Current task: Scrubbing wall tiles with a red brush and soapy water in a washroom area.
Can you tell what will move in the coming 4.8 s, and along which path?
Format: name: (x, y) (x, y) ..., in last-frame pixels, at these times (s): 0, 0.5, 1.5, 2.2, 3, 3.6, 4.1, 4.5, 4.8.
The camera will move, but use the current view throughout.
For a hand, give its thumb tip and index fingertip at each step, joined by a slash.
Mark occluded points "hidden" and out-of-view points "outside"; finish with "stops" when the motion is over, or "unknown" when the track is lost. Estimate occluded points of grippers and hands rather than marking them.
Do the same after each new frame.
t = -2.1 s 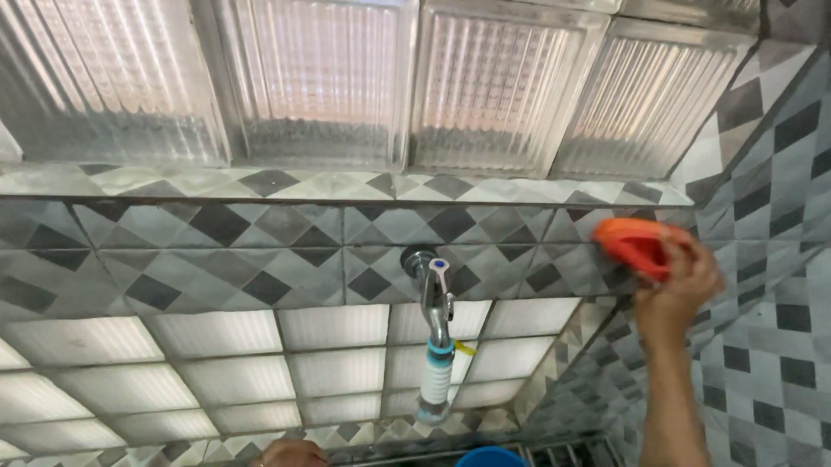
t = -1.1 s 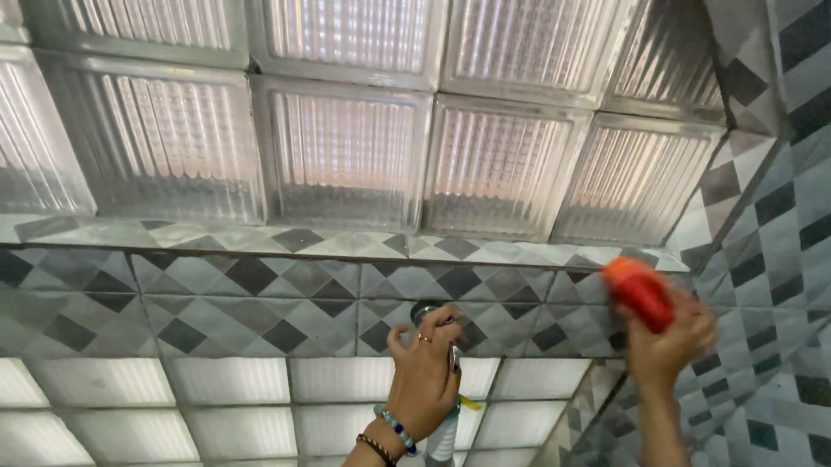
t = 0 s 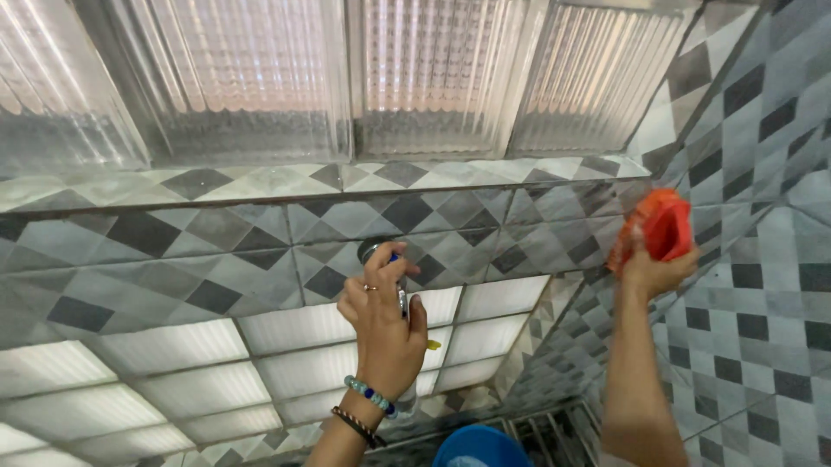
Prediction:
red scrub brush with orange bristles: (656, 230) (588, 212) (494, 223) (501, 253) (473, 242) (568, 158) (415, 141) (507, 157) (406, 161)
left hand: (414, 304)/(411, 259) (419, 309)/(421, 267) (416, 317)/(420, 263) (422, 316)/(419, 277) (409, 309)/(412, 270) (412, 312)/(410, 272) (411, 250)/(410, 243) (391, 273)/(408, 250) (389, 167)/(381, 117)
right hand: (613, 234)/(661, 236) (555, 234)/(603, 221) (477, 259)/(490, 251) (496, 273)/(515, 266) (481, 266)/(502, 227) (570, 173)/(590, 110) (415, 157)/(431, 96) (492, 166)/(514, 114) (402, 184)/(410, 121)

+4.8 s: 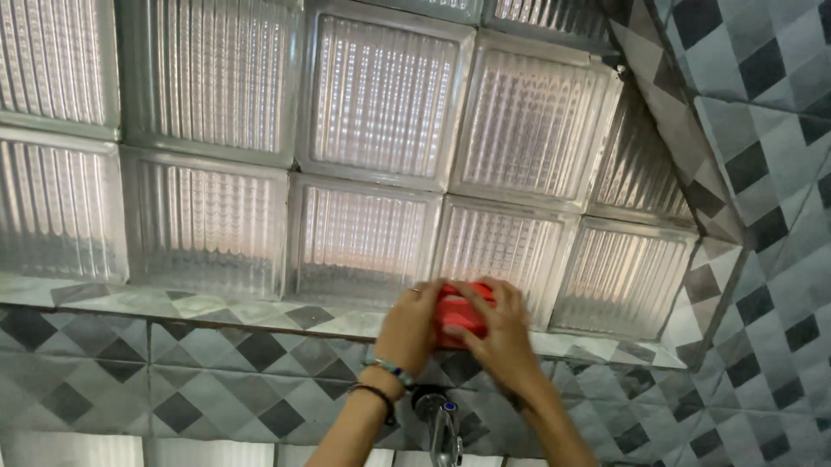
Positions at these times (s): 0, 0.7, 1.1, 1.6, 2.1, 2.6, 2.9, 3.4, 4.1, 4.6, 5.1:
red scrub brush with orange bristles: (461, 313) (440, 303) (345, 299) (410, 303) (158, 287) (381, 306) (151, 281) (341, 299) (242, 287) (99, 276) (111, 301)
left hand: (449, 315)/(447, 280) (413, 294)/(414, 282) (306, 271)/(308, 264) (381, 275)/(380, 270) (121, 269)/(126, 264) (358, 289)/(356, 283) (122, 268)/(128, 260) (315, 283)/(313, 280) (217, 275)/(218, 267) (83, 265)/(87, 259) (79, 302)/(77, 297)
right hand: (456, 330)/(466, 284) (437, 321)/(438, 275) (350, 306)/(316, 259) (406, 320)/(402, 264) (155, 300)/(136, 254) (368, 323)/(367, 275) (139, 296)/(131, 247) (331, 316)/(329, 273) (245, 310)/(231, 258) (79, 301)/(73, 247) (134, 340)/(112, 281)

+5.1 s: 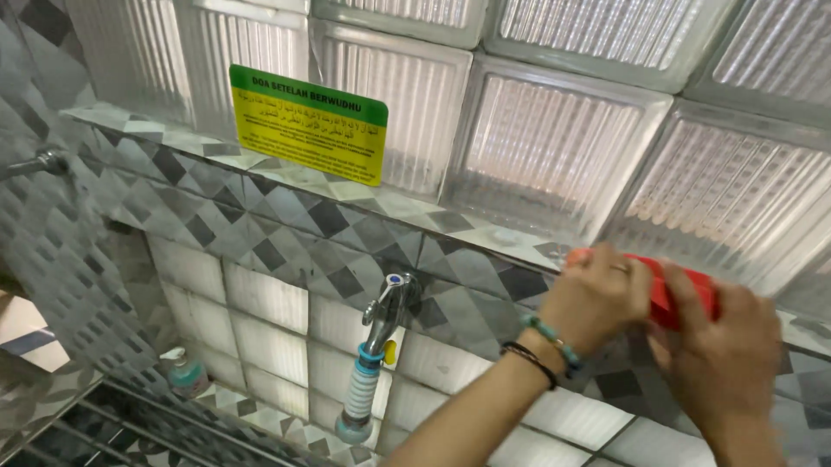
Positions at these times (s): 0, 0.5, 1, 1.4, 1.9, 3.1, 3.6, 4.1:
red scrub brush with orange bristles: (656, 288) (573, 299) (694, 366) (657, 274) (627, 272) (458, 292) (506, 338) (632, 400)
left hand: (620, 281)/(617, 274) (556, 328)/(548, 310) (707, 440)/(711, 411) (684, 322)/(679, 302) (639, 326)/(642, 309) (476, 315)/(469, 311) (528, 380)/(526, 369) (689, 459)/(677, 444)
right hand: (649, 330)/(665, 267) (579, 334)/(591, 347) (685, 396)/(695, 398) (622, 316)/(661, 333) (592, 318)/(625, 318) (475, 345)/(461, 323) (486, 402)/(494, 396) (660, 465)/(665, 441)

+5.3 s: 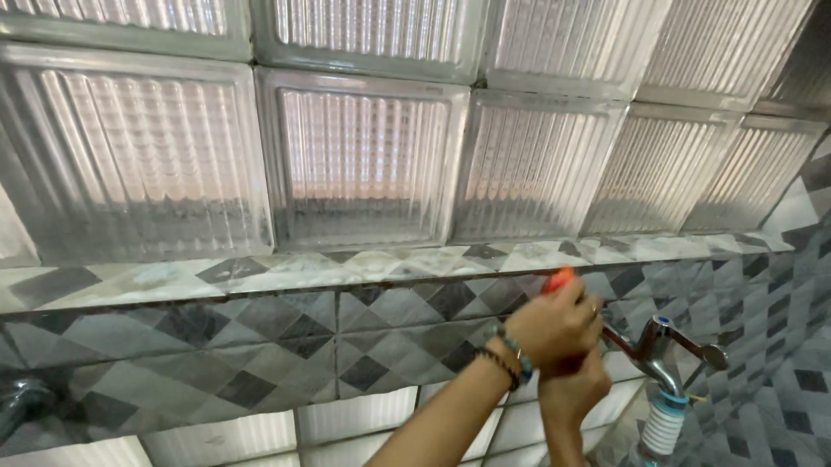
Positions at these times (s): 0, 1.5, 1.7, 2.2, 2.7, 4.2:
red scrub brush with orange bristles: (561, 288) (518, 315) (535, 253) (496, 256) (487, 261) (342, 299)
left hand: (585, 330)/(580, 321) (555, 353)/(549, 340) (567, 305)/(565, 288) (530, 266)/(524, 254) (516, 266)/(510, 261) (343, 313)/(351, 289)
right hand: (545, 336)/(570, 324) (521, 340)/(539, 331) (518, 322)/(538, 306) (498, 292)/(532, 274) (467, 289)/(514, 275) (347, 324)/(368, 285)

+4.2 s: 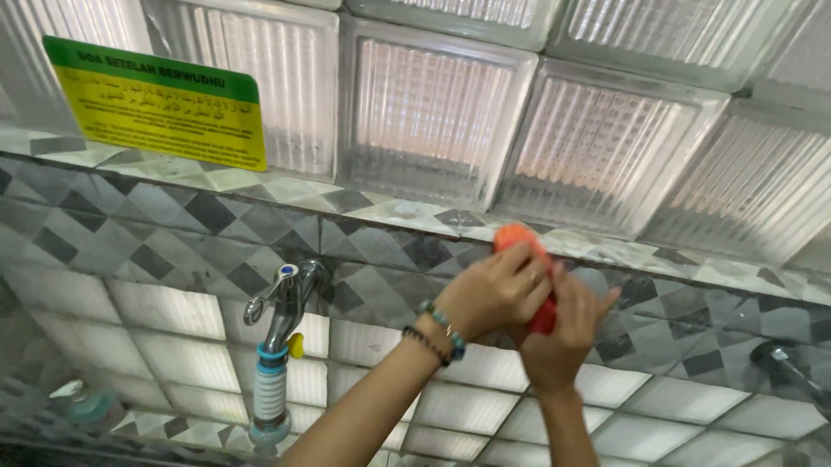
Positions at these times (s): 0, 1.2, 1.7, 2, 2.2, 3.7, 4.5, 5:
red scrub brush with orange bristles: (527, 275) (484, 228) (453, 260) (434, 342) (444, 258) (436, 328) (396, 246) (366, 243)
left hand: (530, 287)/(542, 268) (467, 244)/(469, 237) (429, 277)/(432, 265) (397, 346)/(400, 340) (421, 272)/(423, 266) (436, 333)/(437, 327) (409, 395)/(415, 376) unknown
right hand: (519, 299)/(555, 269) (483, 267)/(498, 230) (447, 298)/(455, 259) (428, 351)/(423, 323) (437, 295)/(441, 257) (430, 345)/(451, 333) (381, 278)/(410, 249) (362, 284)/(375, 244)

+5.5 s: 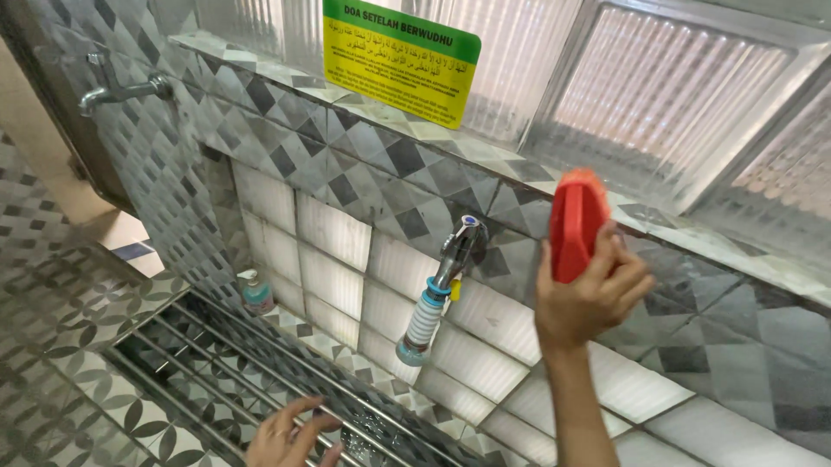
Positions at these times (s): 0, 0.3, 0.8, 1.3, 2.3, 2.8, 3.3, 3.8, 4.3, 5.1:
red scrub brush with orange bristles: (578, 226) (523, 265) (612, 304) (557, 301) outside outside (762, 248) (579, 164) (573, 153) (587, 183)
chrome faucet lever handle: (458, 236) (458, 236) (458, 236) (458, 236) (458, 236) (458, 236) (448, 221) (445, 223) (444, 231) (448, 244)
right hand: (546, 244)/(596, 229) (503, 280)/(541, 256) (579, 311)/(633, 311) (552, 322)/(556, 304) (809, 343)/outside outside (736, 250)/(763, 158) (573, 175)/(591, 105) (550, 163)/(563, 91) (574, 203)/(578, 166)

